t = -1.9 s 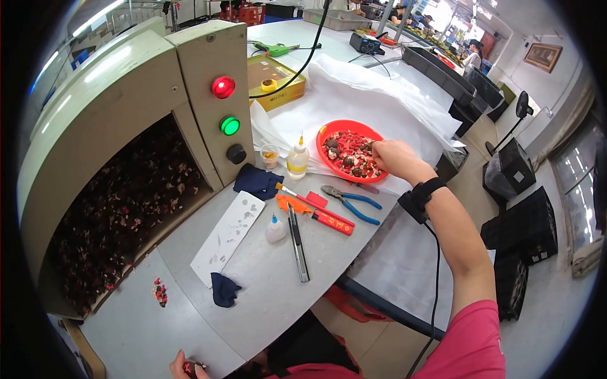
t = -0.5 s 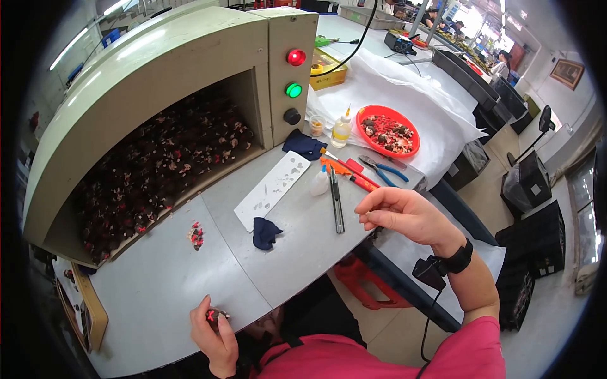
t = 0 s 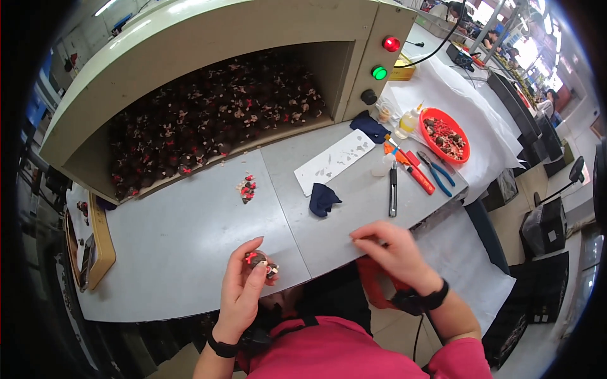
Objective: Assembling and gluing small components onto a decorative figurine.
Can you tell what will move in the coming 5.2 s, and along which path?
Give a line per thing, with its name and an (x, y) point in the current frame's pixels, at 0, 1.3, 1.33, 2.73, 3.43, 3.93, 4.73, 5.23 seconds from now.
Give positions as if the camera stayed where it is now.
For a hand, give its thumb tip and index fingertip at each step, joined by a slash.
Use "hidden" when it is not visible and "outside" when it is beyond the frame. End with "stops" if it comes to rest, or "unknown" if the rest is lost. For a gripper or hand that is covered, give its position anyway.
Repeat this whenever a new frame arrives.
small brown figurine with red bow: (260, 263) (282, 284) (280, 285) (308, 299) (268, 291) (246, 285) (258, 289) (260, 287)
tiny beige figurine part: (353, 240) (311, 274) (309, 274) (343, 290) (285, 288) (267, 273) (283, 278) (285, 275)
blue-handled cutting pliers: (434, 171) (432, 168) (431, 168) (373, 231) (337, 232) (367, 237) (395, 231) (385, 231)
left hand: (261, 267)/(259, 242) (303, 277)/(309, 274) (303, 279)/(308, 276) (334, 298)/(342, 289) (277, 289)/(284, 290) (263, 276)/(268, 275) (276, 283)/(282, 281) (277, 281)/(283, 278)
right hand: (362, 242)/(355, 235) (439, 182)/(445, 178) (438, 183)/(445, 179) (387, 248)/(380, 260) (351, 256)/(362, 252) (372, 250)/(374, 238) (384, 249)/(383, 248) (387, 245)/(387, 239)

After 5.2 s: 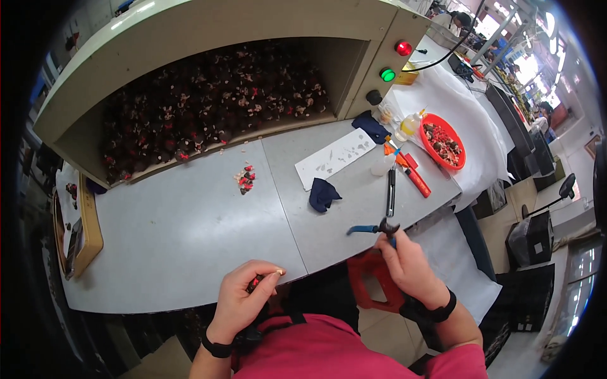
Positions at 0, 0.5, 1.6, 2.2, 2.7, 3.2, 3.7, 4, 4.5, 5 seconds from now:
small brown figurine with red bow: (255, 282) (304, 287) (281, 272) (286, 271) (293, 270) (293, 271) (294, 270) (292, 272) (296, 270) (243, 274)
tiny beige figurine part: (281, 271) (334, 279) (312, 265) (313, 264) (318, 258) (317, 258) (317, 257) (318, 256) (321, 255) (269, 263)
blue-handled cutting pliers: (381, 230) (360, 228) (343, 261) (341, 262) (346, 269) (346, 268) (346, 266) (346, 267) (349, 268) (445, 190)
left hand: (273, 277)/(279, 274) (323, 288)/(330, 279) (305, 267)/(312, 270) (309, 266)/(313, 269) (311, 265)/(321, 264) (314, 263)/(320, 267) (313, 261)/(321, 265) (312, 261)/(321, 264) (316, 261)/(324, 265) (263, 268)/(267, 267)
right hand: (384, 244)/(384, 239) (363, 242)/(347, 246) (365, 268)/(360, 260) (362, 270)/(362, 260) (350, 287)/(350, 272) (351, 285)/(353, 271) (350, 283)/(354, 268) (348, 284)/(353, 273) (346, 284)/(355, 273) (435, 196)/(445, 201)

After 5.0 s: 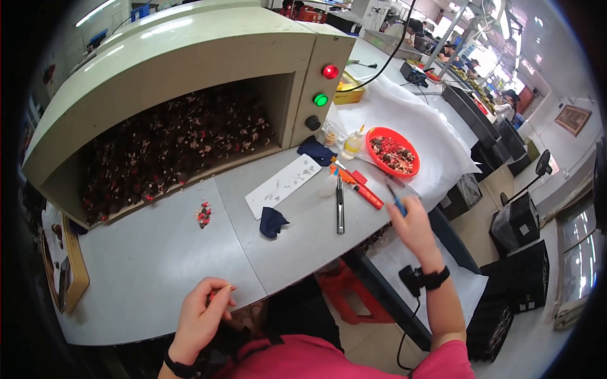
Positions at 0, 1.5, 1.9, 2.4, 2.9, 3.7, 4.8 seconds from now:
small brown figurine with red bow: (211, 298) hidden (182, 293) (203, 302) (205, 303) (202, 305) (186, 297)
tiny beige figurine part: (232, 287) hidden (214, 283) stops
blue-handled cutting pliers: (396, 200) (398, 158) stops
small glue bottle with blue nozzle: (328, 186) (308, 275) (289, 285) (246, 313) (239, 316) (243, 287) (206, 272)
left hand: (228, 292)/(232, 291) (214, 286)/(210, 286) (193, 296)/(192, 281) (197, 303)/(202, 284) (193, 305)/(200, 288) (189, 305)/(196, 291) (178, 300)/(182, 284)
right hand: (389, 207)/(401, 210) (314, 281)/(309, 264) (297, 295)/(293, 277) (278, 323)/(276, 299) (274, 324)/(274, 304) (274, 291)/(273, 273) (246, 285)/(224, 271)

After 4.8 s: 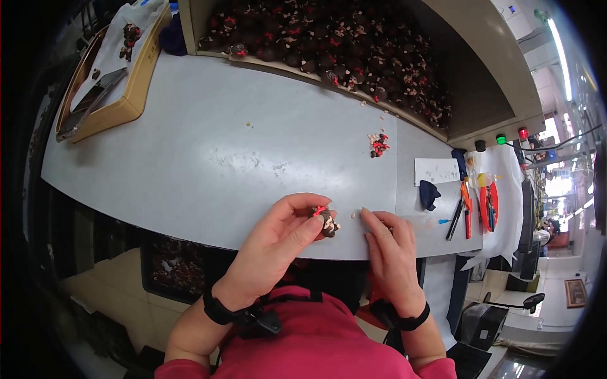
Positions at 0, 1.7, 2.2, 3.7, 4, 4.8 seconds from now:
small glue bottle with blue nozzle: (426, 224) (426, 224) (426, 224) (403, 269) (397, 264) (394, 262)
right hand: (372, 236)/(369, 213) (353, 226)/(360, 217) (370, 246)/(378, 240) (384, 283)/(398, 262) (380, 277)/(394, 259) (377, 275)/(393, 258)

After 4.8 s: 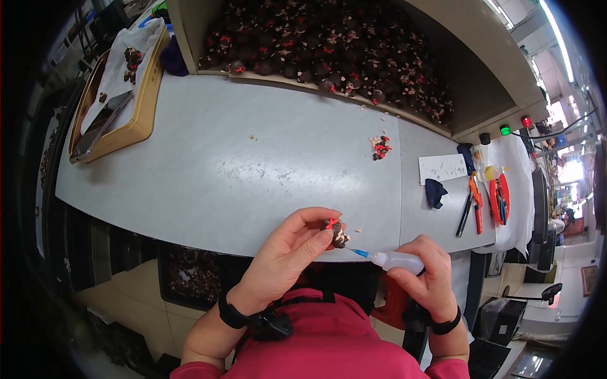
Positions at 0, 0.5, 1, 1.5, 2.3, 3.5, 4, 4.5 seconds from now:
small brown figurine with red bow: (337, 233) (337, 233) (337, 231) (332, 229) (318, 226) (339, 232) stops
small glue bottle with blue nozzle: (396, 262) (397, 262) (397, 260) (432, 216) stops
small dark blue cloth: (434, 192) (434, 192) (434, 192) (434, 192) (446, 194) (381, 252) (374, 256) (378, 256)
left hand: (324, 232)/(334, 215) (325, 232)/(335, 215) (323, 230)/(334, 213) (318, 223)/(333, 210) (305, 218)/(313, 203) (325, 229)/(335, 214) (329, 230)/(337, 213) (330, 229)/(338, 213)
right hand: (384, 275)/(399, 258) (383, 275)/(398, 258) (384, 273)/(399, 256) (426, 225)/(430, 211) (439, 209)/(438, 194) (371, 251)/(376, 239) (369, 253)/(378, 244) (370, 254)/(383, 244)

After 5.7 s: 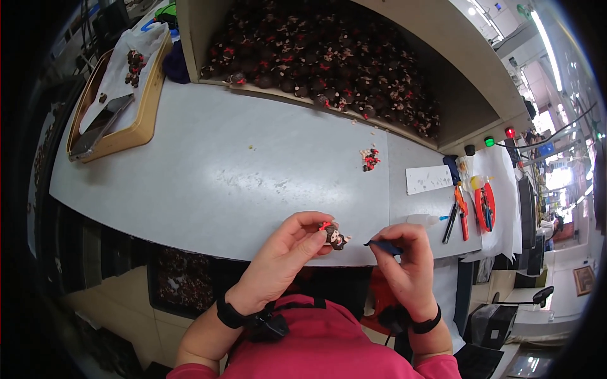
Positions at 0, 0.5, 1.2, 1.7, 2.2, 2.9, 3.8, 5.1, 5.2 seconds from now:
small brown figurine with red bow: (333, 236) (334, 237) (334, 237) (333, 237) (321, 234) (319, 222) (347, 235) (354, 232) (353, 232)
tiny beige figurine part: (349, 237) (349, 237) (349, 237) (349, 237) hidden hidden (374, 250) (366, 243) (365, 243)
small dark blue cloth: (386, 247) (366, 253) (364, 255) (386, 237) (385, 184) stops
left hand: (320, 234)/(328, 220) (322, 235)/(328, 220) (322, 236)/(328, 220) (321, 234)/(329, 221) (307, 230)/(314, 215) (309, 217)/(314, 199) (336, 231)/(344, 213) (350, 234)/(361, 214) (349, 234)/(361, 214)
right hand: (373, 249)/(386, 233) (355, 256)/(368, 238) (354, 255)/(367, 238) (377, 241)/(379, 225) (350, 243)/(355, 232) (362, 246)/(362, 241) (372, 250)/(366, 249) (373, 244)/(369, 242) (374, 242)/(370, 240)

